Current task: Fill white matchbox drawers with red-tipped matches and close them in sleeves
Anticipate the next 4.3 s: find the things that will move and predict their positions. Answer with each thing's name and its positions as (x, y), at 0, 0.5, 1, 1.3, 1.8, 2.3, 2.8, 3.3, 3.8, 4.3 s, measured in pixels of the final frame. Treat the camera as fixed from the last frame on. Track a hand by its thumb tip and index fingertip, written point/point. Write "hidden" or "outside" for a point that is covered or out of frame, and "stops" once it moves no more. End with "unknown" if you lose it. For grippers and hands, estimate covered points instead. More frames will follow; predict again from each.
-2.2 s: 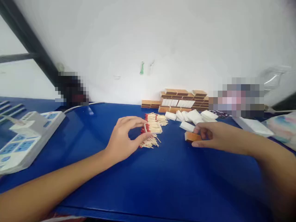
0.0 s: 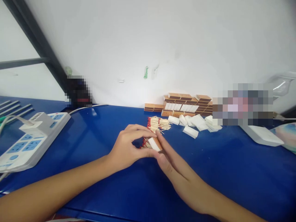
brown matchbox sleeve: (158, 144) (155, 101) (160, 103) stops
white matchbox drawer: (211, 120) (211, 120) (211, 120) (211, 120) (211, 120) (211, 120) (211, 120) (213, 124) (195, 110) (154, 134)
left hand: (161, 153)/(158, 137) (154, 105)/(150, 99) (159, 107)/(158, 100) (149, 129)/(151, 124) (142, 128)/(144, 124) (146, 133)/(146, 129) (147, 134)/(147, 131) (146, 135)/(147, 132) (151, 138)/(150, 125) (153, 141)/(153, 129)
right hand: (158, 154)/(155, 130) (182, 123)/(178, 118) (199, 115)/(196, 119) (222, 111)/(222, 115) (215, 122)/(217, 126) (221, 118)/(222, 120) (210, 119)/(210, 121) (209, 120)/(209, 122) (203, 114)/(202, 116) (168, 134)/(165, 135)

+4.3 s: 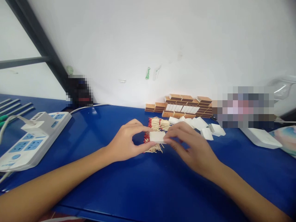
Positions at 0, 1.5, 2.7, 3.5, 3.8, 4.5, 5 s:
white matchbox drawer: (157, 137) (152, 135) (156, 141) (155, 135) (156, 136) (159, 144) (159, 143)
bunch of red-tipped matches: hidden hidden (157, 139) (157, 133) (157, 134) (160, 142) (159, 142)
left hand: (155, 143)/(155, 131) (152, 141)/(150, 130) (156, 148)/(155, 135) (155, 141)/(153, 130) (156, 142)/(154, 130) (161, 153)/(159, 136) (159, 151)/(158, 136)

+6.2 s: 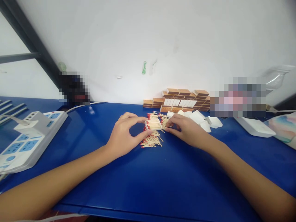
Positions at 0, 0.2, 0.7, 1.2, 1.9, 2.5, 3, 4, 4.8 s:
white matchbox drawer: (153, 125) (153, 125) (154, 126) (154, 128) (156, 133) stops
bunch of red-tipped matches: (164, 123) (164, 123) (164, 123) (166, 124) (159, 128) (158, 130) (158, 128) (157, 128) (157, 131)
left hand: (152, 132)/(149, 121) (152, 133)/(149, 121) (153, 134)/(150, 123) (153, 135)/(150, 123) (155, 139)/(152, 126) (156, 139)/(153, 127) (155, 137)/(152, 126) (154, 137)/(151, 125) (155, 139)/(153, 126)
right hand: (166, 128)/(168, 129) (167, 129)/(170, 130) (168, 129)/(172, 131) (169, 129)/(173, 132) (164, 129)/(165, 132) (164, 131)/(164, 134) (164, 128)/(165, 129) (164, 129)/(164, 132) (163, 132)/(165, 134)

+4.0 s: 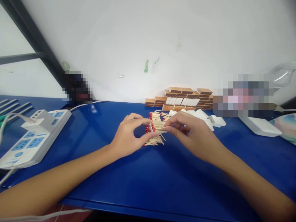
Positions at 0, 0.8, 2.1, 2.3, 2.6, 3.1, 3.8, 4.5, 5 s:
white matchbox drawer: (158, 128) (159, 130) (160, 132) (159, 130) (158, 129) (161, 132) (158, 127) (159, 133) (162, 134)
single red-tipped match: hidden hidden hidden (171, 135) (170, 135) (162, 126) hidden hidden hidden
left hand: (157, 135)/(153, 123) (158, 137)/(155, 124) (157, 138)/(156, 126) (157, 136)/(154, 124) (156, 135)/(154, 124) (158, 138)/(156, 125) (155, 132)/(152, 121) (158, 139)/(156, 128) (159, 141)/(158, 128)
right hand: (167, 127)/(166, 130) (166, 130)/(168, 132) (165, 129)/(164, 131) (170, 128)/(169, 128) (169, 133)/(173, 136) (166, 122)/(165, 123) (170, 128)/(172, 131) (164, 133)/(167, 134) (166, 132)/(166, 134)

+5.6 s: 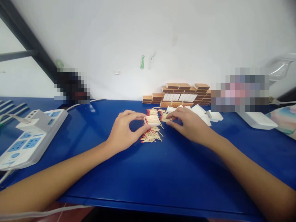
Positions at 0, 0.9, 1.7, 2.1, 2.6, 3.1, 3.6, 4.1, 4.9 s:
white matchbox drawer: (152, 121) (154, 125) (157, 129) (157, 128) (157, 128) (159, 133) (159, 133) (159, 132) (159, 128)
few red-tipped matches: (165, 119) (166, 126) (156, 127) (157, 127) (158, 129) (158, 132) (157, 132) hidden hidden
left hand: (151, 127)/(147, 118) (153, 131)/(149, 121) (155, 136)/(153, 124) (155, 135)/(152, 123) (155, 135)/(152, 124) (157, 139)/(155, 126) (157, 139)/(155, 126) (157, 139)/(154, 126) (156, 135)/(153, 124)
right hand: (168, 121)/(168, 121) (169, 124)/(172, 127) (160, 130)/(162, 131) (161, 128)/(162, 129) (163, 128)/(167, 129) (160, 131)/(161, 132) (160, 132)/(164, 134) (166, 122)/(168, 124) (172, 118)/(176, 122)

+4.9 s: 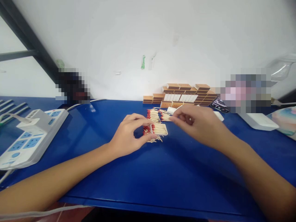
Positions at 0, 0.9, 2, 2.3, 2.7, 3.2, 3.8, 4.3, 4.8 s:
white matchbox drawer: (159, 129) (156, 126) (154, 120) (153, 119) (152, 118) (149, 115) (154, 126) (148, 137) hidden
brown matchbox sleeve: hidden hidden (166, 113) (167, 113) (164, 112) (165, 112) (166, 120) (155, 135) (145, 94)
left hand: (156, 136)/(153, 124) (154, 133)/(152, 121) (152, 127)/(149, 117) (151, 127)/(148, 116) (150, 124)/(147, 114) (149, 123)/(145, 112) (155, 139)/(151, 118) (158, 150)/(155, 127) (144, 99)/(142, 93)
right hand: (172, 118)/(176, 122) (211, 106)/(212, 108) (164, 120)/(168, 111) (165, 122)/(168, 110) (167, 118)/(166, 110) (173, 110)/(173, 118) (174, 112)/(158, 110) (160, 125)/(148, 120) (179, 107)/(174, 103)

